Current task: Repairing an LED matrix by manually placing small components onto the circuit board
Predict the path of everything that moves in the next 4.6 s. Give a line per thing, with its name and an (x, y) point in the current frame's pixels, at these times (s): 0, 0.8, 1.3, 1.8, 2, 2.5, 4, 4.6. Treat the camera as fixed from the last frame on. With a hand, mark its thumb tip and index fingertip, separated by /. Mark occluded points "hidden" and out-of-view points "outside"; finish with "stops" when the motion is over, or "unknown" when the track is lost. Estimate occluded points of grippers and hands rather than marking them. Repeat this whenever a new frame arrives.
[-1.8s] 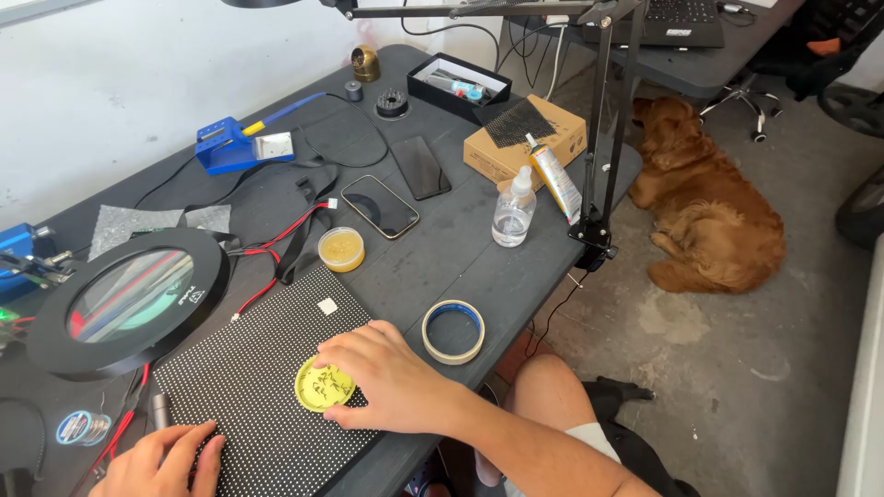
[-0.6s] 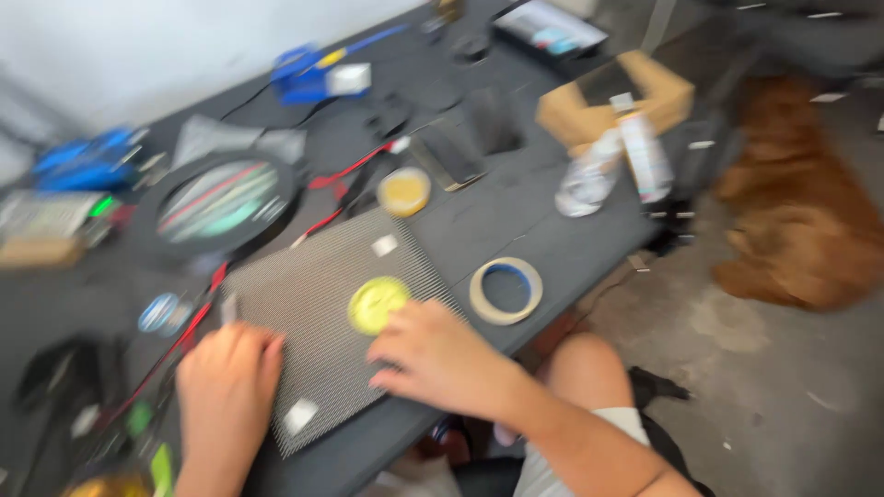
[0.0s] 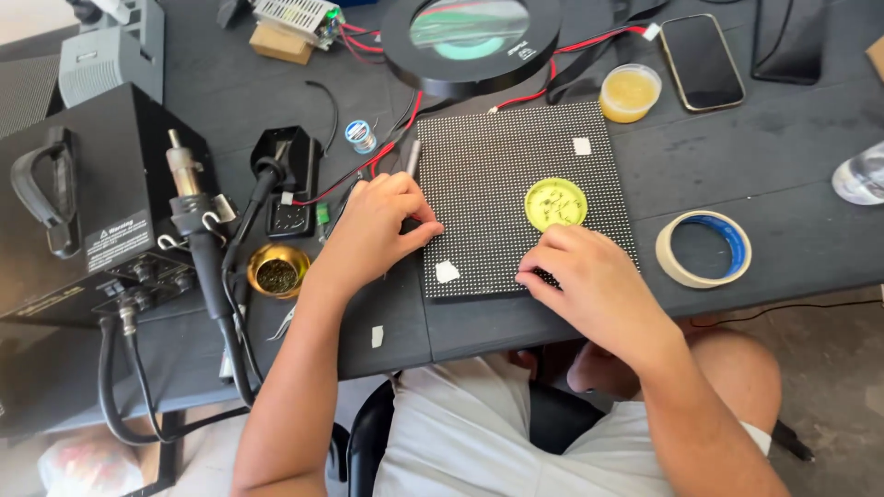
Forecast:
silver precision screwdriver: (413, 160) (413, 160) (413, 160) (413, 160) (413, 160) (413, 160) (413, 160) (437, 159)
left hand: (438, 232)/(428, 229) (427, 225)/(419, 226) (425, 201)/(407, 212) (426, 218)/(413, 227) (426, 214)/(414, 226) (403, 193)/(393, 204) (410, 203)/(419, 198) (401, 219)/(400, 234)
right hand: (527, 272)/(534, 276) (529, 280)/(544, 287) (527, 279)/(543, 291) (529, 279)/(547, 292) (530, 279)/(549, 291) (555, 259)/(560, 266) (499, 301)/(503, 202) (483, 289)/(477, 248)

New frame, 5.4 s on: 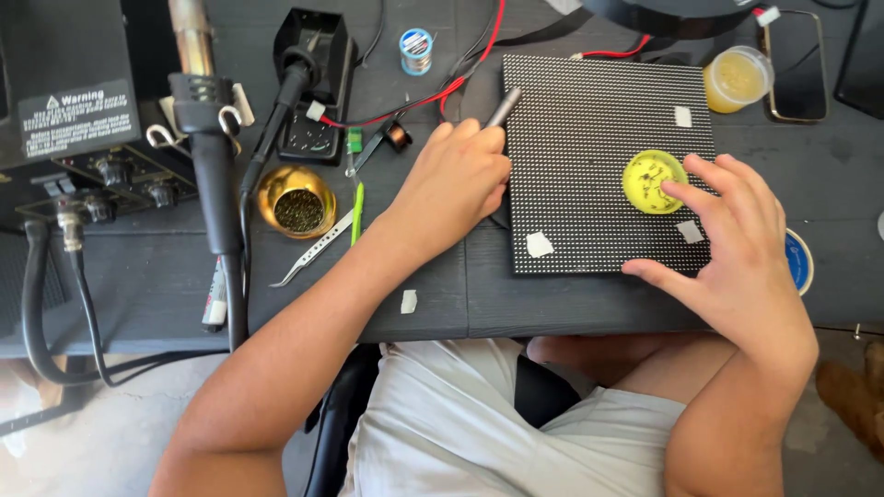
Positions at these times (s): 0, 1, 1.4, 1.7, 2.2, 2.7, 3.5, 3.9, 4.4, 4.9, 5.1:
silver precision screwdriver: (503, 110) (541, 115) (552, 115) (557, 116) (580, 114) (597, 111) (705, 119) (782, 150) (870, 286) stops
left hand: (497, 183)/(487, 191) (482, 173)/(485, 179) (500, 177)/(476, 182) (504, 178)/(478, 182) (503, 177)/(478, 180) (499, 175)/(482, 179) (503, 177)/(505, 176) (501, 186)/(505, 182) (490, 180)/(493, 184) (477, 183)/(473, 175) (482, 184)/(477, 175)
right hand: (630, 267)/(667, 185) (674, 260)/(715, 183) (677, 266)/(723, 190) (681, 269)/(728, 189) (725, 260)/(786, 184) (717, 265)/(777, 185) (704, 270)/(756, 189) (719, 277)/(773, 197) (742, 294)/(794, 215) (717, 271)/(754, 200) (695, 261)/(724, 194)

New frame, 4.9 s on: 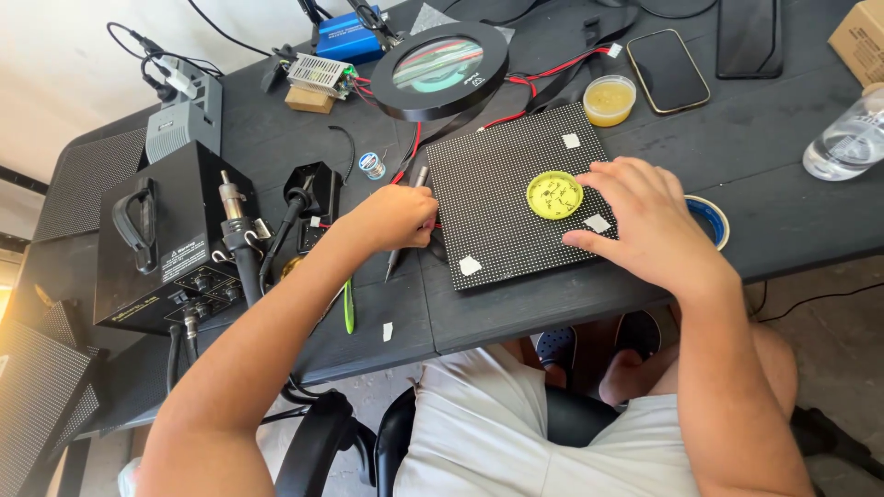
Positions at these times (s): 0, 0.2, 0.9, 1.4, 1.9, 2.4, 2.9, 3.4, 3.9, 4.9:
left hand: (422, 233)/(418, 228) (423, 232)/(417, 227) (429, 208)/(421, 204) (515, 179)/(512, 175) (449, 212)/(447, 206) (439, 206)/(437, 209) (439, 201)/(432, 208) (460, 214)/(447, 211) (467, 210)/(453, 212) (562, 183)/(554, 178)
right hand: (569, 240)/(581, 181) (566, 239)/(572, 184) (544, 230)/(551, 178) (541, 219)/(552, 169) (539, 216)/(549, 176) (526, 236)/(535, 230) (528, 236)/(537, 238) (531, 236)/(537, 237) (530, 231)/(540, 233) (562, 226)/(567, 219)

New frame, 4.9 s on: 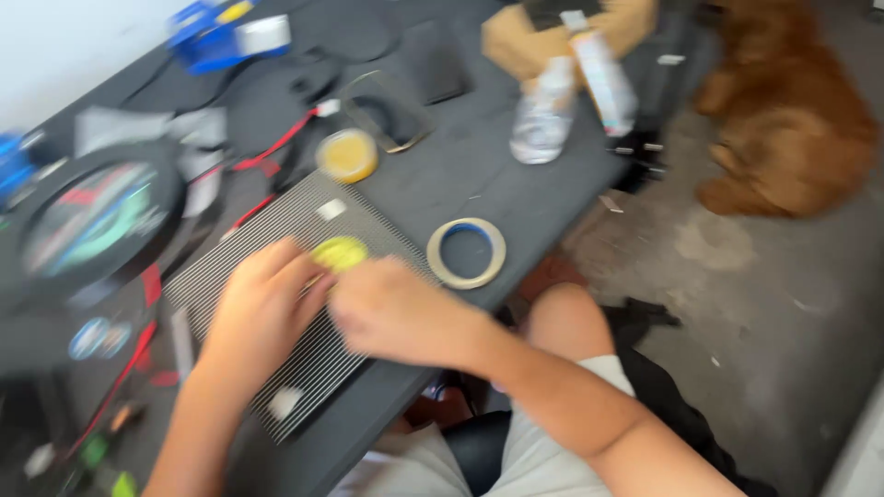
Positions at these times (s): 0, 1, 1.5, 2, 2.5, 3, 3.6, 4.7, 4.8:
yellow-green lid with tiny screws: (340, 255) (340, 255) (340, 255) (340, 255) (339, 264) (334, 266) (330, 269) stops
left hand: (331, 283)/(320, 282) (278, 286)/(271, 286) (288, 279)/(275, 279) (277, 277)/(272, 276) (262, 271)/(255, 268) (285, 279)/(276, 278) (283, 279)/(272, 274) (283, 279)/(273, 287) (287, 276)/(274, 282)
right hand: (356, 324)/(356, 318) (313, 359)/(306, 348) (325, 364)/(318, 347) (329, 308)/(330, 281) (328, 308)/(324, 264) (321, 308)/(316, 255) (322, 307)/(317, 254) (328, 301)/(321, 252) (329, 300)/(322, 250)

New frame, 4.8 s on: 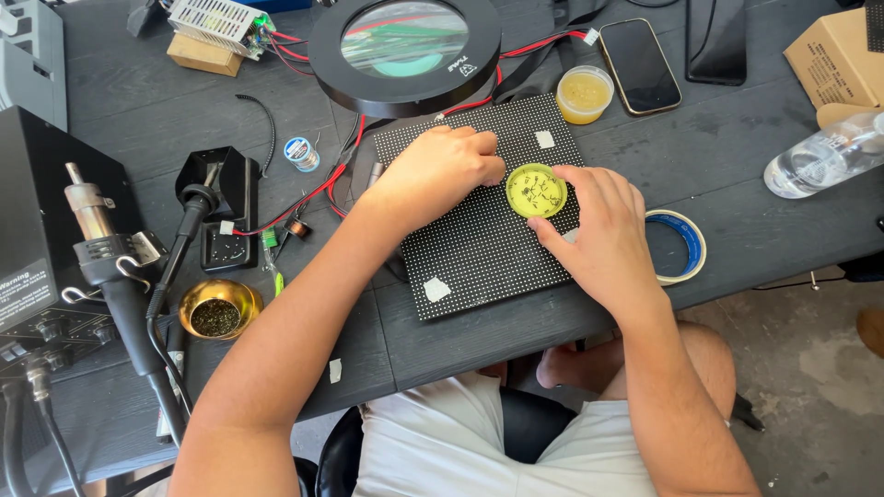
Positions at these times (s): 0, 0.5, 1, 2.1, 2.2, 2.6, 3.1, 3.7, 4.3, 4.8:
left hand: (495, 180)/(480, 180) (518, 178)/(505, 171) (458, 212)/(456, 201) (469, 224)/(465, 223) (470, 222)/(463, 222) (470, 223)/(459, 225) (471, 223)/(460, 224) (471, 215)/(453, 224) (468, 183)/(462, 177) (462, 195)/(455, 194)
right hand: (536, 221)/(556, 172) (529, 226)/(547, 176) (518, 241)/(527, 215) (501, 243)/(510, 242) (500, 239)/(509, 244) (533, 206)/(547, 216) (554, 199)/(558, 199) (551, 213)/(555, 210) (523, 239)/(528, 234) (505, 259)/(507, 249)

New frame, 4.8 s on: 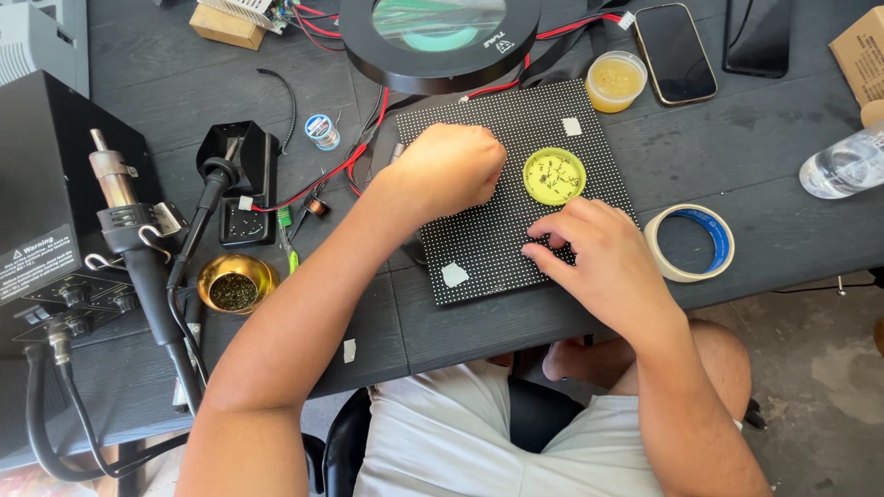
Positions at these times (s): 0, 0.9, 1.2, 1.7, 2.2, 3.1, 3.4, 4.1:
left hand: (486, 180)/(479, 179) (470, 206)/(471, 213) (474, 205)/(473, 215) (475, 211)/(470, 212) (530, 184)/(517, 180) (544, 218)/(518, 219) (544, 218)/(522, 218) (552, 213)/(524, 202)
right hand: (530, 247)/(532, 237) (538, 224)/(524, 202) (538, 218)/(533, 209) (542, 217)/(549, 225) (544, 220)/(552, 227) (560, 237)/(578, 237) (569, 240)/(591, 241) (574, 238)/(599, 238)

